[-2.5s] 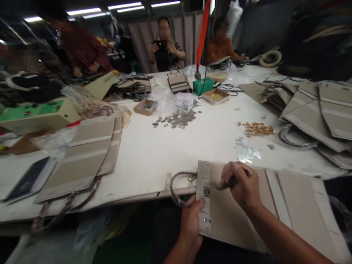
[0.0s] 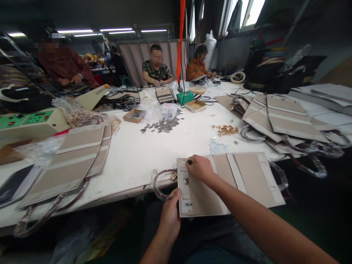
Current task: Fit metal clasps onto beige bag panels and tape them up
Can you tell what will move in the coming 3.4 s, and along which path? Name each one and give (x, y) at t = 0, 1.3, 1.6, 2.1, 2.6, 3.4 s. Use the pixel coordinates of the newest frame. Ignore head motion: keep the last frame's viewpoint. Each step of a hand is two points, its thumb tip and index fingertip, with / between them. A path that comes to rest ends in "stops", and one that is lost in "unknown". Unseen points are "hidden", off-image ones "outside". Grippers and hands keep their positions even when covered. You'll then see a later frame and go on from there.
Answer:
beige bag panel with handles: (228, 183) (212, 164) (213, 167) (207, 167) (210, 166) (220, 185)
slim hand tool: (190, 163) (190, 168) (188, 168) (189, 171) hidden hidden
left hand: (181, 189)/(182, 186) (181, 164)/(187, 158) (178, 167)/(181, 161) (181, 175)/(182, 165) (182, 177)/(182, 163) (179, 169)/(182, 161)
right hand: (189, 163)/(188, 164) (188, 168)/(185, 171) (186, 167)/(187, 171) (186, 172)/(186, 175) unknown

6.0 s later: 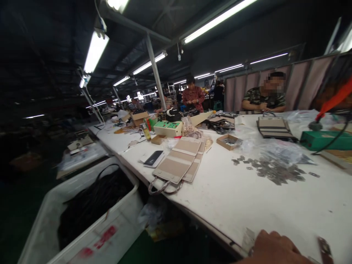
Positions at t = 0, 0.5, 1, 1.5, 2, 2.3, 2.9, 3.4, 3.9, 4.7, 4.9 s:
slim hand tool: hidden hidden outside outside outside outside outside outside outside (343, 243) outside
thin silver backing strip: hidden hidden hidden outside (333, 259) (330, 256) (324, 250) (345, 261) outside stops

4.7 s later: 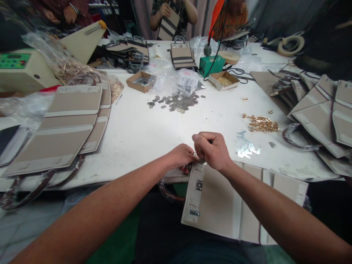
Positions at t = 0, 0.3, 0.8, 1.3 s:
beige bag panel with handles: (244, 203) (244, 205) (203, 180) (219, 219)
slim hand tool: (201, 154) (213, 156) (207, 165) (202, 174)
thin silver backing strip: (202, 164) (202, 164) (200, 172) (214, 217)
right hand: (193, 137)/(204, 154) (209, 136)/(214, 157) (201, 147)/(209, 164) (218, 191)/(210, 173)

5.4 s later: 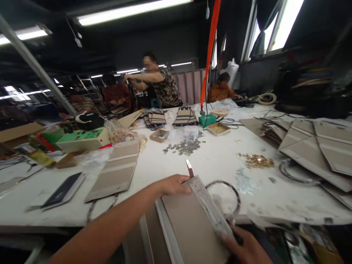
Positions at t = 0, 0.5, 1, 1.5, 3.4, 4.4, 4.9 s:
beige bag panel with handles: (173, 231) (155, 239) (152, 243) (158, 238) hidden hidden (160, 241)
slim hand tool: (237, 236) (225, 242) (228, 261) hidden hidden (203, 161) (222, 198)
dark slotted metal washer: hidden hidden hidden hidden (186, 154) (190, 153) (201, 185)
left hand: (193, 194)/(198, 190) (189, 194)/(189, 190) (194, 213)/(192, 198) (200, 213)/(197, 196) unknown
right hand: (219, 233)/(214, 233) (209, 232)/(209, 242) (208, 246)/(212, 263) (206, 203)/(203, 196) (187, 155)/(188, 156) (192, 154)/(190, 153) (202, 184)/(203, 184)

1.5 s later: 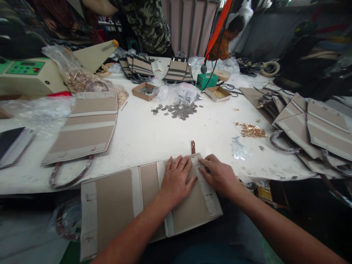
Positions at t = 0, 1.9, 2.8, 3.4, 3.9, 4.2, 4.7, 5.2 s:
slim hand tool: hidden hidden (201, 126) (226, 164) hidden hidden hidden hidden
dark slotted metal washer: hidden (180, 117) (187, 116) (203, 152) (206, 174) (204, 176) stops
right hand: (204, 169)/(200, 161) (181, 119)/(182, 120) (189, 117)/(186, 117) (205, 151)/(204, 150) (207, 176)/(206, 177) (206, 178)/(205, 179) stops

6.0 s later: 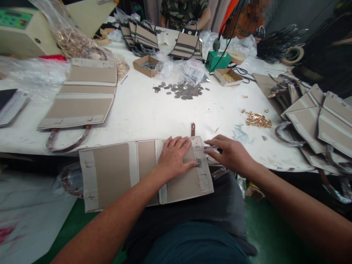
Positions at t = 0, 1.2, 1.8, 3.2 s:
slim hand tool: (215, 150) (210, 162) stops
right hand: (208, 149)/(206, 141) (203, 165)/(199, 160) (202, 165)/(198, 160) (203, 164)/(200, 163)

